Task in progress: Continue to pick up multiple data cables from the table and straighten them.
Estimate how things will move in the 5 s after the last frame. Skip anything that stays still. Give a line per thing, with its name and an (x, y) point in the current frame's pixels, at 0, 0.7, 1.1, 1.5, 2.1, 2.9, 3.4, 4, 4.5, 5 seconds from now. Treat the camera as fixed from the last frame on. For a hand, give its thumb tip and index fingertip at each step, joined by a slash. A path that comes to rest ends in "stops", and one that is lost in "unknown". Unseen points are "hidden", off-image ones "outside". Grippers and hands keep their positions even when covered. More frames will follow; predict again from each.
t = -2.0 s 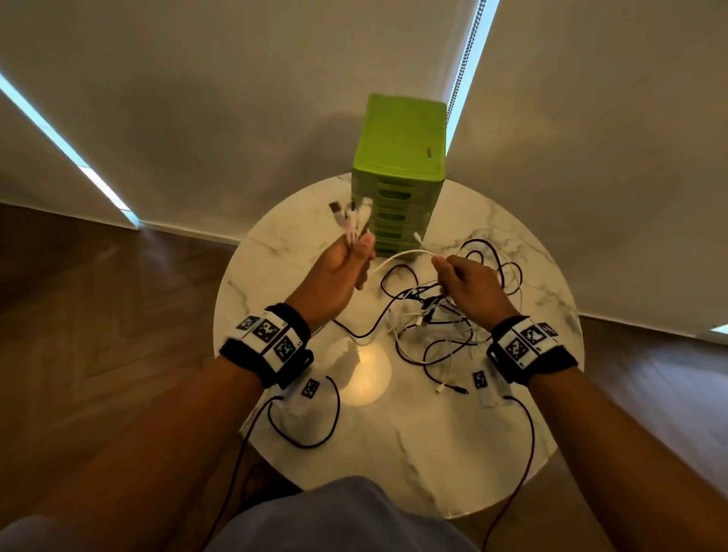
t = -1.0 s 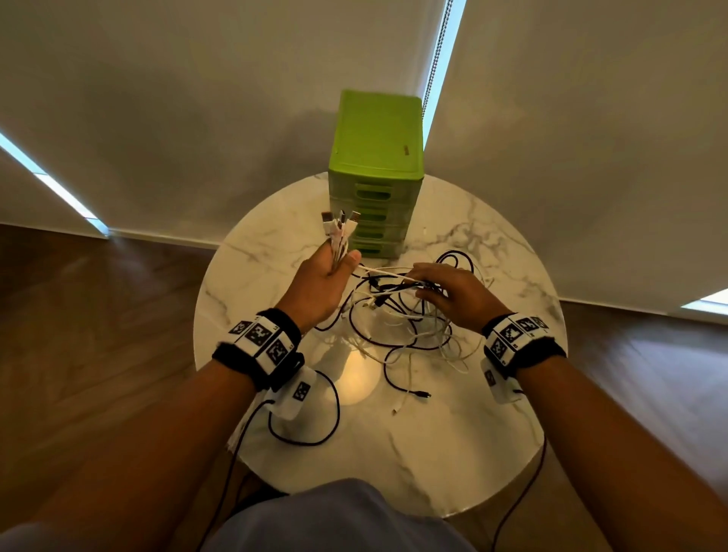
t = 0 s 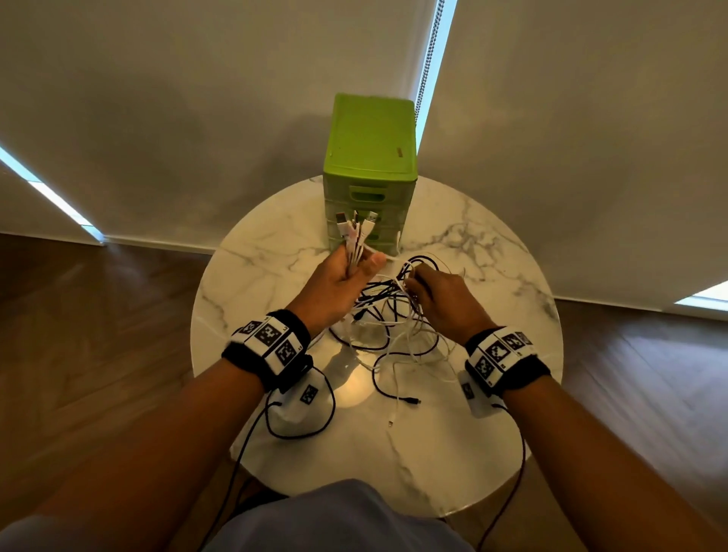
bundle of data cables: (354, 245) (380, 273) (371, 255) (401, 281) (371, 249) (365, 249) (358, 248) (279, 192) (303, 230) (143, 246)
white data cable: (398, 271) (426, 231) (429, 217) (426, 208) (445, 204) (458, 209) (439, 201) (367, 255) (340, 286) (226, 192)
tangle of black and white cables: (389, 313) (410, 309) (411, 299) (415, 316) (410, 299) (413, 304) (414, 314) (399, 312) (377, 303) (377, 303)
left hand: (379, 255)/(374, 264) (397, 284)/(396, 271) (392, 270)/(385, 252) (417, 291)/(416, 275) (387, 251)/(385, 260) (388, 266)/(390, 260) (380, 272)/(380, 258) (298, 187)/(304, 200) (330, 225)/(327, 239) (166, 232)/(174, 238)
right hand: (410, 279)/(415, 288) (440, 245)/(439, 256) (453, 234)/(450, 243) (444, 237)/(440, 246) (466, 223)/(462, 232) (481, 225)/(479, 232) (462, 212)/(456, 217) (413, 296)/(421, 323) (346, 319)/(341, 282) (278, 224)/(266, 228)

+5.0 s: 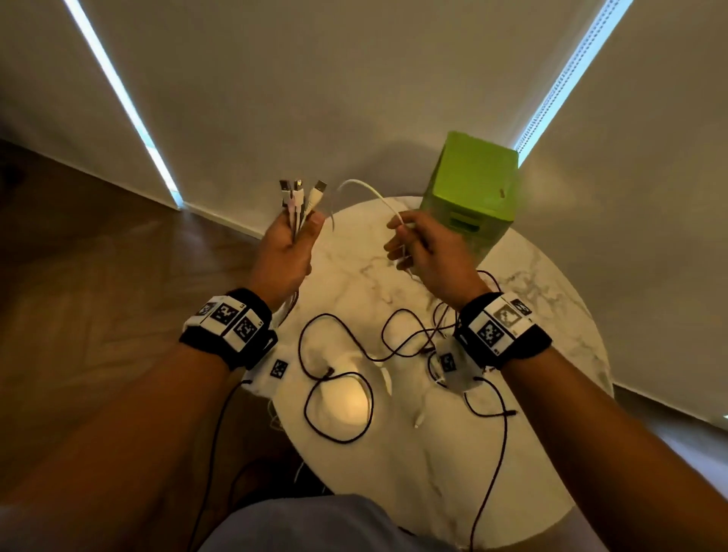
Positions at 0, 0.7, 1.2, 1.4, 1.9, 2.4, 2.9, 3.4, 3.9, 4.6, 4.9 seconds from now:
bundle of data cables: (297, 219) (126, 250) (153, 248) (136, 244) (183, 254) (199, 240) (274, 228) (356, 218) (336, 278) (382, 260) (429, 272)
white data cable: (373, 191) (230, 311) (200, 266) (209, 263) hidden hidden hidden hidden hidden hidden hidden
left hand: (317, 212)/(321, 218) (138, 236)/(159, 251) (167, 238)/(190, 261) (144, 228)/(174, 246) (189, 236)/(214, 257) (240, 246)/(234, 252) (271, 370)/(276, 364) (290, 326)/(275, 295) (360, 276)/(379, 270) (402, 252)/(389, 269) (446, 275)/(448, 283)
right hand: (404, 228)/(392, 229) (269, 371)/(271, 358) (202, 262)/(194, 259) (232, 270)/(225, 267) (205, 318)/(203, 271) (199, 275)/(197, 293) (237, 249)/(261, 262) (332, 205)/(336, 225) (332, 326)/(332, 320) (349, 332)/(361, 329) (437, 353)/(437, 348)

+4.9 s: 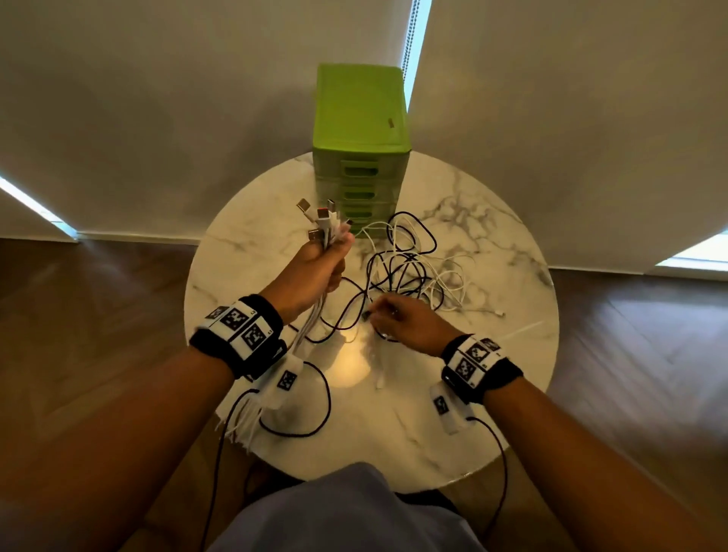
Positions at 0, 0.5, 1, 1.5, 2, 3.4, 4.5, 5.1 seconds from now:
bundle of data cables: (326, 241) (360, 252) (356, 263) (342, 251) (284, 228) (286, 218) (295, 214) (293, 210)
black data cable: hidden (417, 288) (457, 218) (395, 267) (334, 261) (345, 218) (339, 219) (351, 259)
tangle of black and white cables: (407, 271) (403, 277) (414, 283) (411, 308) (401, 275) (394, 301) (399, 303) (400, 278)
left hand: (347, 237)/(350, 247) (382, 246)/(392, 267) (375, 254)/(370, 285) (368, 246)/(382, 249) (305, 213)/(331, 217) (304, 200)/(307, 240) (318, 207)/(332, 207) (321, 212)/(329, 218)
right hand: (373, 318)/(372, 311) (392, 326)/(404, 336) (458, 198)/(461, 213) (387, 254)/(388, 265) (353, 277)/(350, 293) (380, 240)/(377, 265) (366, 228)/(363, 258) (367, 290)/(376, 311)

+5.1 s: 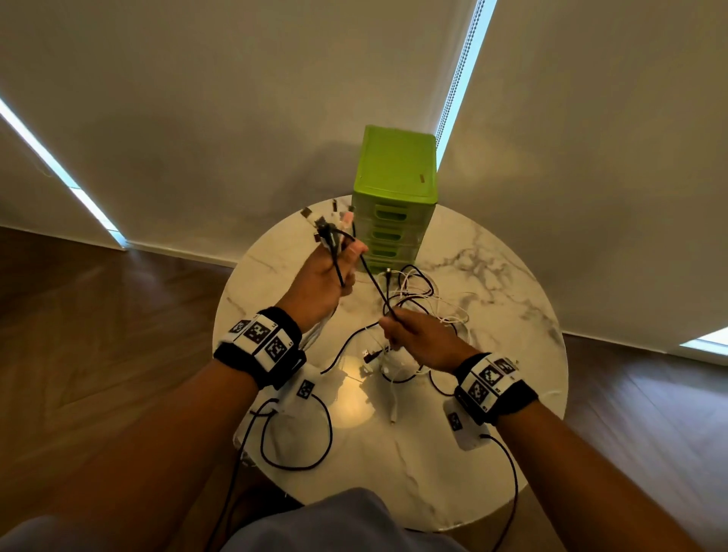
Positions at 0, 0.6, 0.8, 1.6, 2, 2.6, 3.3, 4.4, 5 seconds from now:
bundle of data cables: (331, 239) (304, 233) (307, 231) (295, 222) (320, 243) (107, 257) (36, 340) outside (12, 320)
black data cable: (375, 285) (384, 260) (373, 288) (368, 297) (364, 312) (212, 300) (106, 379) (72, 412) hidden
tangle of black and white cables: (415, 313) (405, 324) (414, 326) (411, 331) (408, 338) (399, 316) stops
left hand: (355, 244)/(360, 250) (324, 234)/(330, 245) (330, 233)/(338, 244) (319, 221)/(328, 235) (338, 247)/(341, 246) (139, 243)/(158, 266) (59, 327)/(78, 327) outside/(7, 332) (49, 297)/(45, 333)
right hand: (384, 318)/(390, 338) (436, 281)/(422, 282) (406, 329)/(408, 355) (405, 372)/(402, 378) (425, 296)/(416, 286) (245, 325)/(246, 323) (123, 335)/(124, 336) (160, 372)/(151, 359) (26, 367)/(27, 378)

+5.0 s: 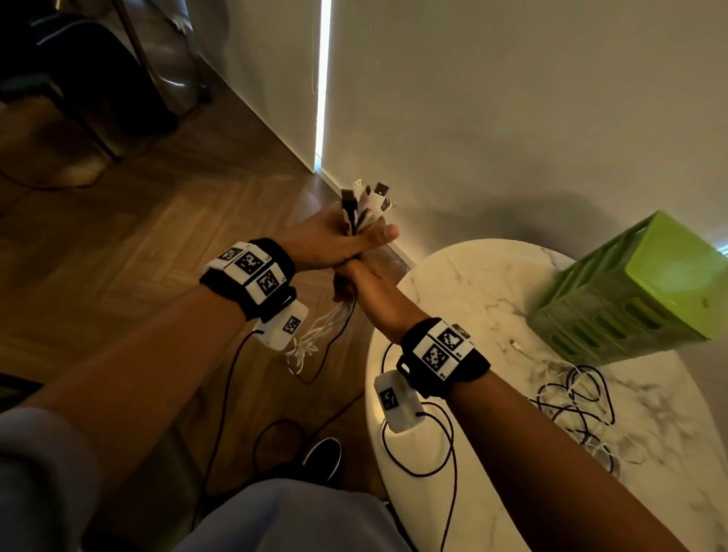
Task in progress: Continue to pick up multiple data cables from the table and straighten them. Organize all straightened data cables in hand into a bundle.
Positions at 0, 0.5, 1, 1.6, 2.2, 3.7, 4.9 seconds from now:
bundle of data cables: (357, 228) (422, 245) (476, 265) (483, 325) (528, 294) (560, 302) (567, 228)
thin white data cable: hidden hidden hidden (565, 368) (565, 368) (593, 354) (584, 346)
tangle of black and white cables: (580, 410) (580, 410) (580, 410) (580, 410) (580, 410) (614, 449) (583, 462)
left hand: (392, 228)/(368, 251) (381, 268)/(369, 268) (423, 353)/(416, 330) (524, 327)/(513, 367) (550, 295)/(530, 308) (587, 305)/(578, 313) (586, 222)/(579, 248)
right hand: (337, 266)/(336, 274) (410, 264)/(385, 278) (453, 282)/(464, 291) (405, 365)/(410, 376) (483, 375)/(487, 363) (608, 378)/(591, 396) (596, 388)/(591, 412)

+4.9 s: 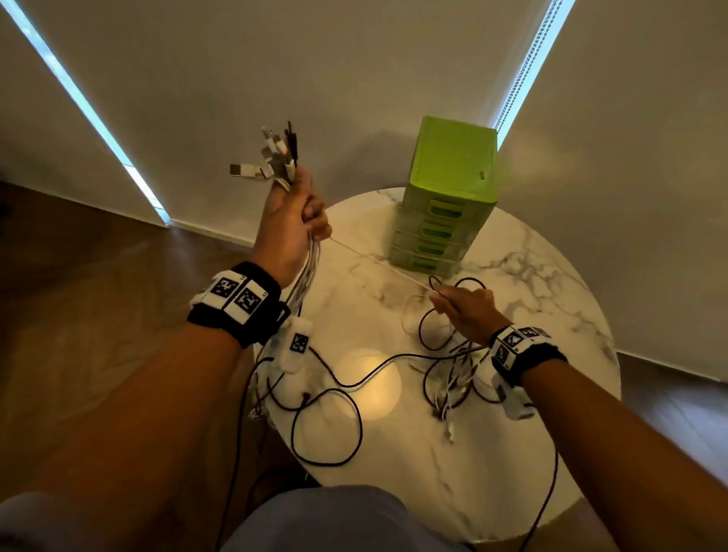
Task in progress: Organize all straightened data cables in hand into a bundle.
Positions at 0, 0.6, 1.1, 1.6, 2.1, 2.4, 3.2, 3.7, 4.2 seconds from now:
bundle of data cables: (288, 184) (383, 233) (303, 167) (403, 254) (389, 224) (344, 190) (390, 227) (266, 215) (102, 268)
thin white data cable: (392, 269) (407, 256) (404, 260) (433, 261) (425, 276) (415, 256) (431, 276) (343, 264) (196, 305)
tangle of black and white cables: (455, 359) (435, 341) (454, 350) (452, 323) (454, 330) (459, 340) (453, 334) stops
left hand: (303, 170)/(306, 196) (397, 230)/(414, 255) (315, 156)/(329, 180) (412, 251)/(419, 275) (400, 226)/(405, 239) (361, 187)/(368, 202) (406, 230)/(403, 236) (286, 209)/(300, 218) (119, 248)/(152, 257)
right hand: (432, 294)/(440, 315) (405, 257)/(406, 271) (450, 313)/(467, 326) (440, 265)/(439, 283) (444, 307)/(453, 320) (475, 288)/(468, 298) (428, 279)/(431, 247) (365, 277)/(355, 262) (220, 317)/(221, 326)

